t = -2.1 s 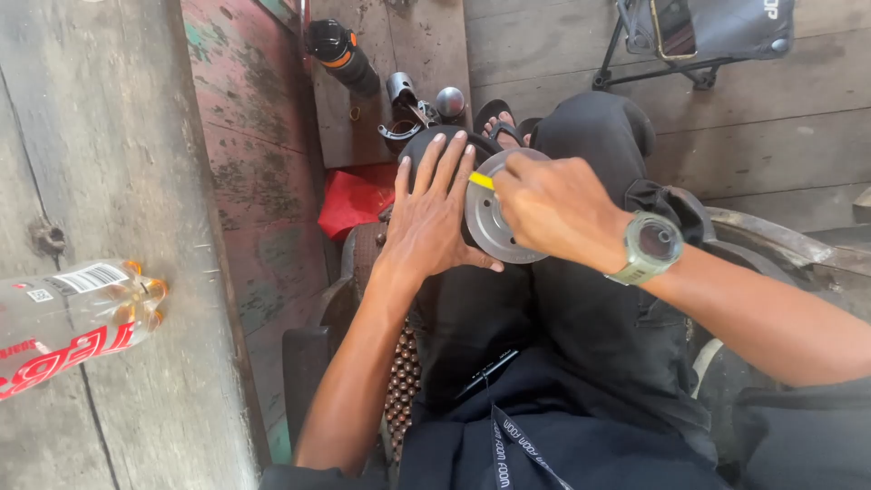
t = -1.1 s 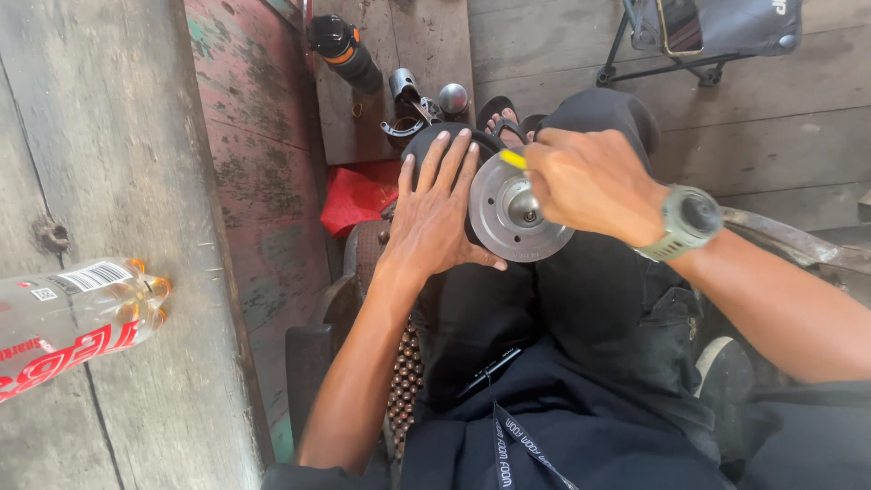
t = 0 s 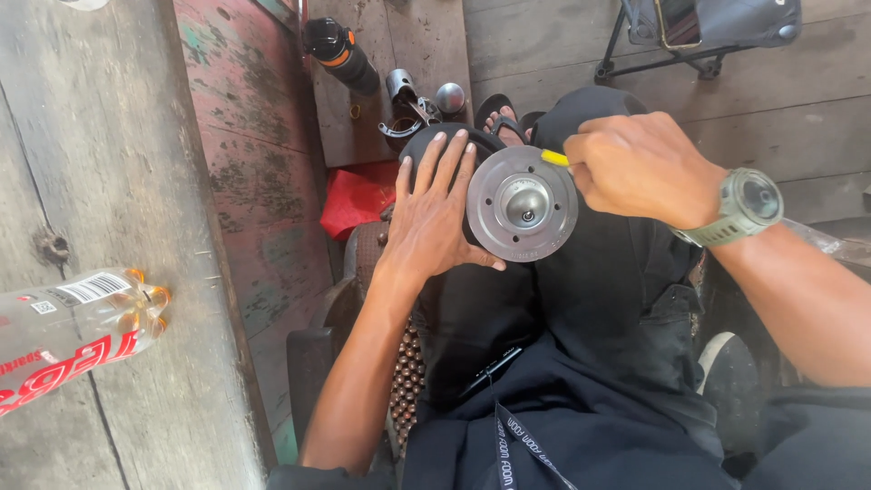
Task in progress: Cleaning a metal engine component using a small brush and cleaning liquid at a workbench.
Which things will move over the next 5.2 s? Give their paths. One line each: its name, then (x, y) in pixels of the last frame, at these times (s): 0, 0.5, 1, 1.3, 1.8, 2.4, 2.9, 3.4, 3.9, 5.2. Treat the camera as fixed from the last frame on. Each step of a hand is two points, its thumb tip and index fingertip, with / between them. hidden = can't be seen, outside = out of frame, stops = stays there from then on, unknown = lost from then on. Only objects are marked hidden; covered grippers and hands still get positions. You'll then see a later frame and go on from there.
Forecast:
small yellow brush: (555, 158) (554, 160) (551, 161) (557, 168) (564, 187) (549, 160) (550, 158) (552, 170) stops
right hand: (581, 160)/(599, 177) (584, 164)/(599, 182) (579, 168)/(595, 182) (582, 177)/(605, 192) (590, 194)/(606, 214) (568, 171)/(584, 187) (569, 171)/(585, 187) (573, 181)/(586, 195) stops

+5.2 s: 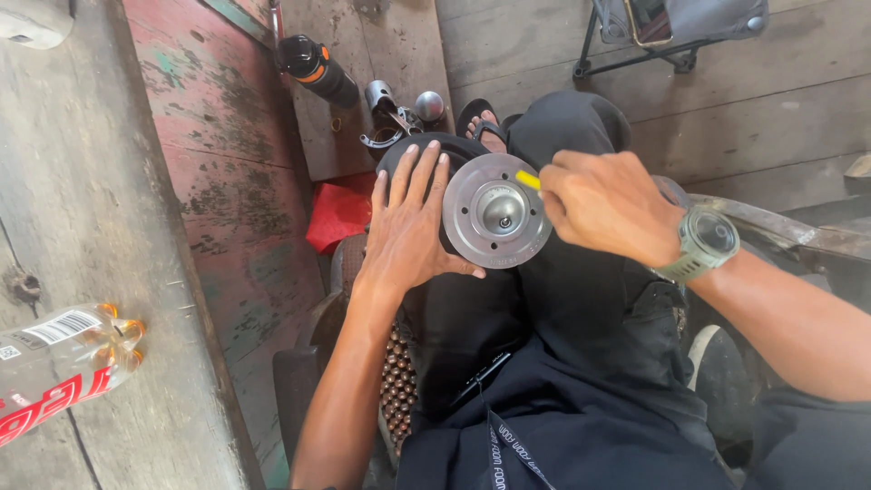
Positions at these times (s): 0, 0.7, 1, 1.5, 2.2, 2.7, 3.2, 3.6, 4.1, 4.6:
left hand: (485, 274)/(448, 159) (485, 275)/(449, 159) (484, 276)/(448, 158) (486, 274)/(449, 158) (487, 272)/(450, 159) (486, 275)/(448, 159) (485, 276)/(449, 158) (486, 275)/(448, 159) (488, 274)/(450, 158) (490, 288)/(485, 159)

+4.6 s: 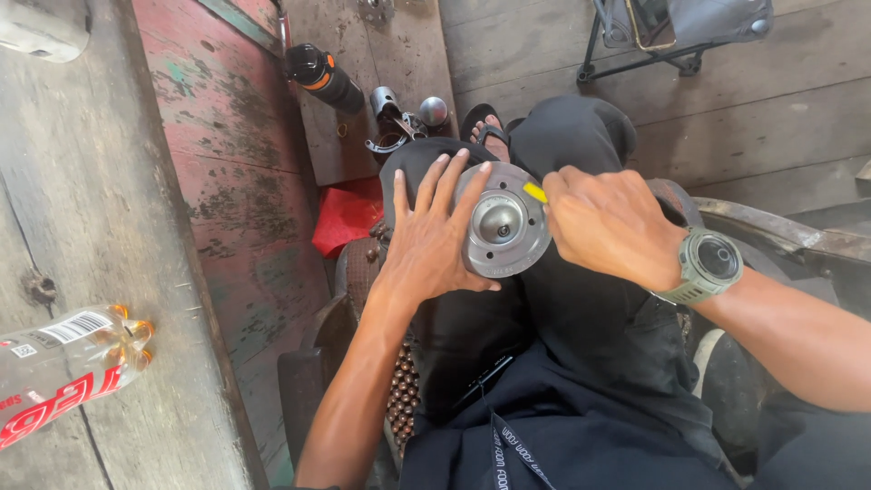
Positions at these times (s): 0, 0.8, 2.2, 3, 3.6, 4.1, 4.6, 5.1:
round metal cylinder head: (499, 219) (501, 208) (506, 194) stops
small yellow brush: (536, 192) (535, 179) (549, 166) (551, 182) (543, 207) (547, 203) (529, 229) (548, 198)
left hand: (493, 291)/(487, 164) (516, 265)/(491, 160) (521, 258)/(451, 142) (510, 268)/(432, 140) (507, 272)/(437, 151) stops
right hand: (554, 207)/(570, 216) (562, 192)/(570, 197) (581, 174)/(570, 172) (575, 181)/(594, 188) (567, 203)/(574, 206) (575, 199)/(586, 204) (570, 205)/(575, 226) (589, 178)/(599, 201)

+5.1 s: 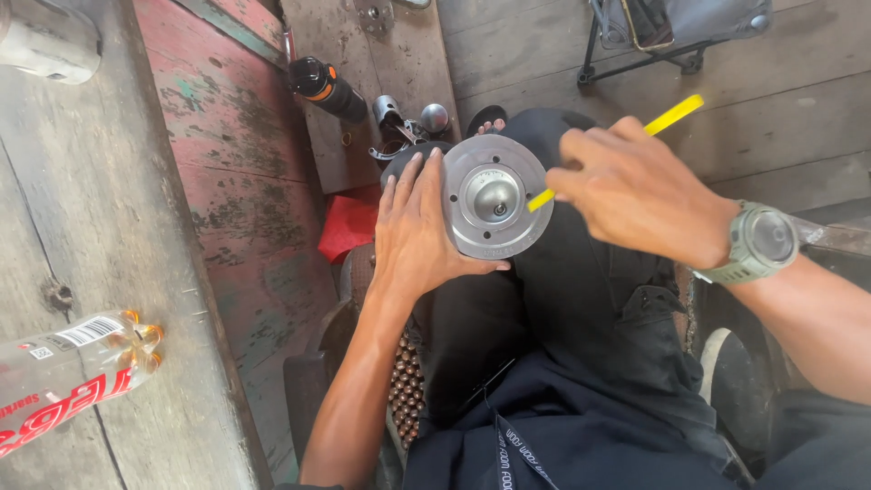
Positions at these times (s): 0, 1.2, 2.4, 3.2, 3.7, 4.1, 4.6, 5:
small yellow brush: (542, 199) (545, 218) (504, 250) (506, 247) (492, 247) (471, 232) (489, 243) (485, 254)
right hand: (582, 177)/(592, 200) (588, 196)/(567, 204) (531, 246)/(513, 237) (534, 247)/(515, 234) (518, 240)/(502, 235) (497, 231)/(492, 226) (534, 243)/(517, 241) (523, 248)/(516, 251)

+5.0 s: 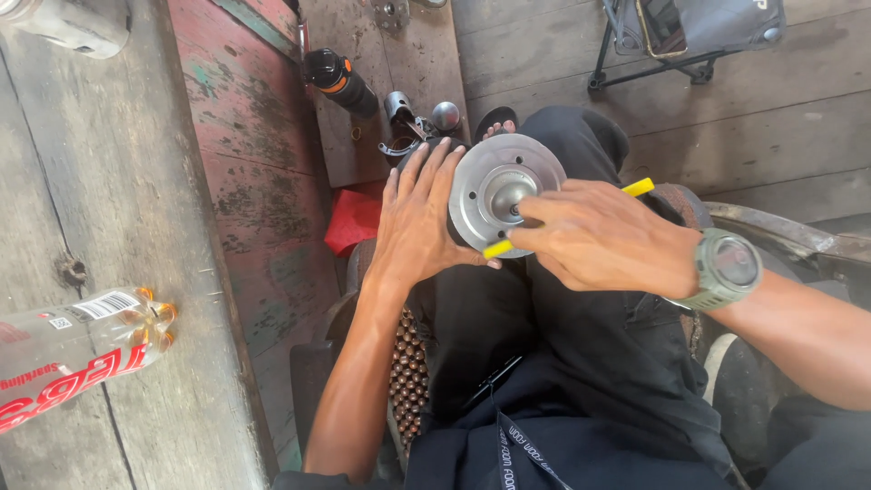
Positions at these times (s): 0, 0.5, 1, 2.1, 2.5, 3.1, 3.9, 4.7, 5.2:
round metal cylinder head: (508, 195) (505, 194) (495, 187) (484, 202) (485, 203) (487, 203) (500, 199) (505, 198) (496, 200)
small yellow brush: (498, 249) (490, 243) (467, 215) (466, 176) (469, 180) (468, 174) (479, 157) (488, 153) (479, 163)
right hand: (537, 245)/(529, 247) (527, 244)/(520, 243) (507, 221)/(498, 218) (502, 186)/(495, 177) (503, 191)/(501, 183) (504, 186)/(499, 176) (512, 176)/(503, 160) (524, 177)/(518, 161) (515, 186)/(506, 172)

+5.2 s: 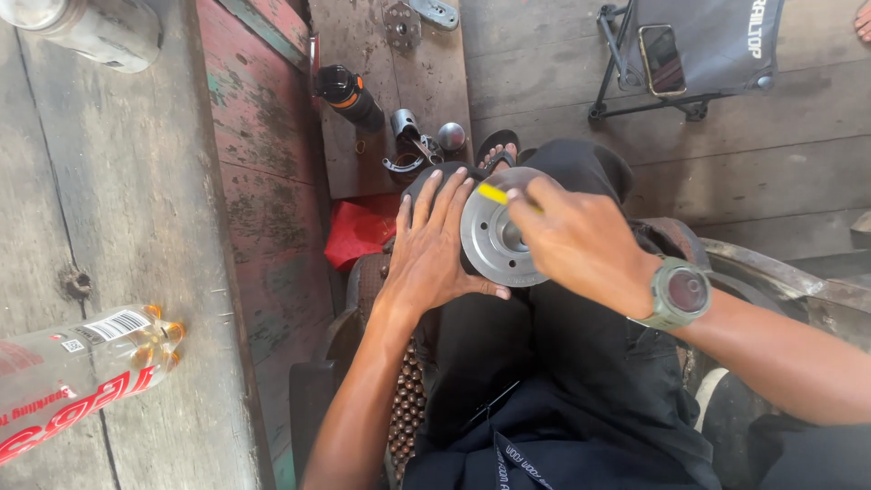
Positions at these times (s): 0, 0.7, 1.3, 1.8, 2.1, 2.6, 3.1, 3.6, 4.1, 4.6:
round metal cylinder head: (508, 230) (520, 227) (513, 229) (519, 227) (515, 228) (519, 228) (520, 228) (510, 235) (502, 240) (491, 258)
small yellow brush: (494, 193) (530, 175) (507, 186) (535, 177) (514, 180) (538, 178) (532, 179) (512, 183) (521, 194) (505, 210)
left hand: (515, 293)/(472, 180) (515, 297)/(473, 181) (516, 293)/(472, 180) (515, 297)/(471, 180) (516, 297)/(471, 181) (513, 300)/(469, 181) (512, 302)/(470, 181) (507, 308)/(466, 187) (493, 317)/(458, 187) (480, 334)/(455, 193)
right hand: (528, 218)/(519, 204) (552, 210)/(553, 194) (525, 217)/(534, 209) (549, 217)/(561, 206) (533, 216)/(548, 214) (556, 215)/(569, 222) (556, 211)/(562, 217) (540, 217)/(542, 212) (544, 215)/(569, 233) (537, 229)/(551, 247)

